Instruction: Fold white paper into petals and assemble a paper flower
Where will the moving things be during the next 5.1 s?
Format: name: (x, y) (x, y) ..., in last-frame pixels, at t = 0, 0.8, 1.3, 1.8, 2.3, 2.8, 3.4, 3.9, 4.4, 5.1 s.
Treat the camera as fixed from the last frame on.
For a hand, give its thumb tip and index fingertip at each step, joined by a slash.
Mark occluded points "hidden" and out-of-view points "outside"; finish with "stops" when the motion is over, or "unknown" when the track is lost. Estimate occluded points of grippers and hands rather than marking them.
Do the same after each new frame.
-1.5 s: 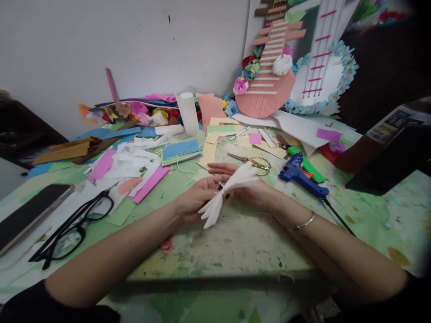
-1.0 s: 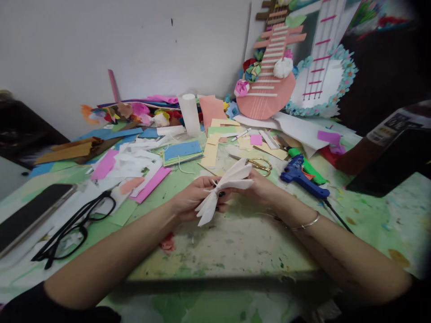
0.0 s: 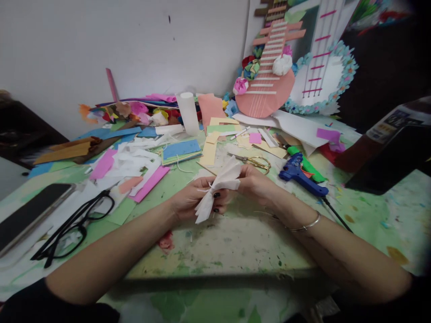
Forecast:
pleated white paper bundle: (215, 189) (212, 170) (216, 174) (214, 173) (217, 176) (218, 177) (218, 177) (218, 178) (218, 173) (220, 187)
thin white string: (211, 188) (227, 174) (225, 176) (223, 180) (226, 184) (225, 180) (224, 176) (223, 178) (221, 180) (222, 187)
left hand: (225, 193)/(222, 191) (216, 172)/(216, 168) (219, 172)/(212, 171) (217, 169)/(208, 171) (220, 172)/(212, 175) (223, 175)/(216, 174) (220, 174)/(213, 173) (222, 176)/(214, 176) (221, 178)/(216, 174) (222, 191)/(223, 188)
right hand: (226, 187)/(220, 184) (233, 179)/(246, 182) (231, 182)/(244, 182) (236, 182)/(228, 186) (222, 180)/(220, 174) (224, 178)/(226, 176) (222, 178)/(222, 176) (222, 180)/(223, 179) (222, 180)/(222, 177) (227, 191)/(223, 189)

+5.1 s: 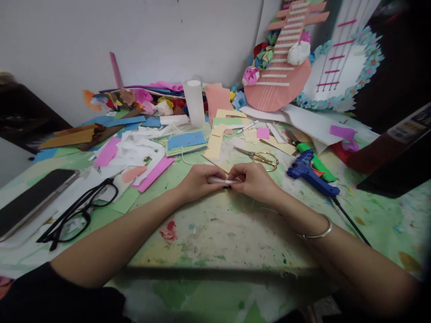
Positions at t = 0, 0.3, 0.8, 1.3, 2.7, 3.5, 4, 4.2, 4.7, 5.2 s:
pleated white paper bundle: (226, 181) (224, 183) (225, 183) (224, 185) (225, 195) (230, 196) (229, 194) (230, 192) (229, 193) (231, 197)
thin white string: (228, 181) (227, 183) (226, 183) (225, 185) (225, 184) (235, 177) (233, 184) (233, 181) (234, 183) (238, 179)
left hand: (228, 185)/(229, 182) (228, 186)/(227, 185) (224, 185)/(226, 183) (222, 186)/(227, 186) (222, 193)/(230, 196) (228, 193)/(226, 192) (230, 192)/(224, 192) (229, 192)/(227, 191) (228, 190)/(226, 193) (229, 193)/(227, 195)
right hand: (232, 185)/(228, 184) (233, 187)/(230, 186) (233, 187)/(232, 185) (232, 191)/(231, 189) (230, 182)/(227, 183) (230, 181)/(234, 173) (237, 181)/(239, 173) (236, 177)/(240, 172) (235, 174)/(242, 171) (237, 178)/(241, 169)

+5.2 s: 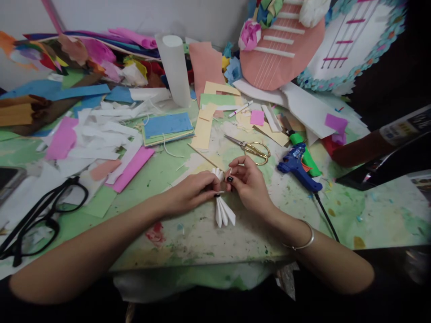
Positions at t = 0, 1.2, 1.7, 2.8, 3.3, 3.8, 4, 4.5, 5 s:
pleated white paper bundle: (221, 197) (217, 192) (216, 192) (217, 187) stops
thin white string: (228, 178) (218, 188) (218, 185) (217, 184) stops
left hand: (219, 193)/(217, 195) (218, 185)/(221, 185) (217, 184)/(222, 183) (216, 182)/(215, 185) (215, 181)/(212, 185) (214, 180)/(210, 185) (214, 179)/(210, 183) (214, 179)/(216, 183) (216, 178)/(215, 181)
right hand: (228, 178)/(233, 167) (218, 192)/(218, 184) (217, 190)/(218, 189) (223, 186)/(222, 188) (222, 184)/(217, 179) (222, 182)/(215, 184) (221, 181)/(218, 185) stops

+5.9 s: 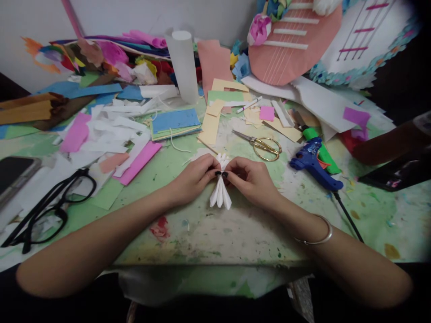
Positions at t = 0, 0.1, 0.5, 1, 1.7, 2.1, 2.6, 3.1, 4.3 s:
pleated white paper bundle: (221, 179) (221, 179) (222, 177) (223, 181) (224, 181) (224, 181) (222, 184) (220, 184) (219, 193)
left hand: (219, 169)/(218, 175) (218, 169)/(215, 175) (212, 166)/(211, 173) (215, 169)/(217, 174) (217, 175)/(221, 179) (216, 176)/(218, 181) (220, 179)/(218, 183) (214, 178)/(217, 181) (228, 167)/(230, 170)
right hand: (226, 174)/(225, 177) (226, 174)/(225, 177) (232, 176)/(232, 179) (231, 180)/(234, 181) (232, 180)/(236, 182) (230, 179)/(232, 180) (231, 182)/(234, 182) (223, 178)/(226, 178) (221, 182)/(223, 182)

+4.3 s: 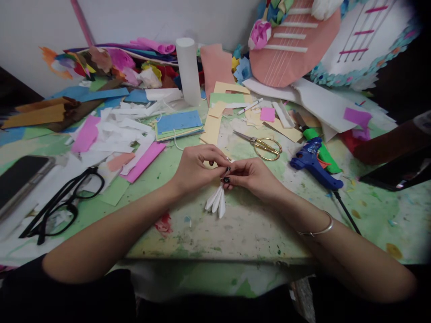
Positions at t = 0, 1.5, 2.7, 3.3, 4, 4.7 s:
pleated white paper bundle: (220, 190) (222, 186) (229, 188) (231, 187) (233, 186) (229, 186)
thin white string: (226, 175) (224, 174) (231, 166) (234, 167) (228, 173) (227, 175)
left hand: (228, 166)/(231, 168) (220, 178)/(222, 184) (222, 180)/(226, 185) (222, 183)/(228, 181) (224, 175)/(224, 172) (226, 177)/(220, 168)
right hand: (222, 180)/(224, 180) (223, 177)/(228, 176) (229, 178)/(231, 176) (232, 181)/(235, 174) (234, 176)/(231, 179) (232, 178)/(231, 181)

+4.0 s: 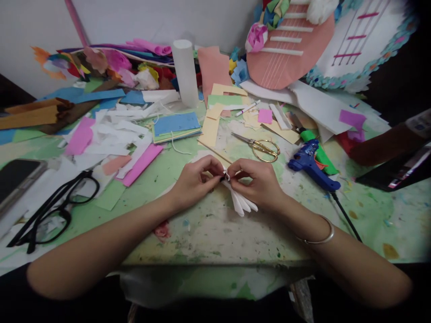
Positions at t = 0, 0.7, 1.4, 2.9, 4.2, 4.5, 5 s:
pleated white paper bundle: (232, 188) (228, 189) (222, 185) (225, 180) (233, 193) (233, 190) (228, 162)
thin white string: (226, 176) (225, 177) (226, 182) (225, 176) (229, 185) (229, 183) (228, 164)
left hand: (222, 178)/(223, 175) (225, 180)/(219, 171) (216, 183)/(213, 176) (218, 178)/(224, 177) (222, 190)/(226, 191) (223, 189)/(225, 189) (222, 165)/(225, 164)
right hand: (233, 179)/(230, 182) (231, 181)/(229, 184) (236, 181)/(239, 176) (227, 173)/(230, 178) (237, 172)/(245, 179) (242, 169)/(248, 177) (225, 176)/(231, 150)

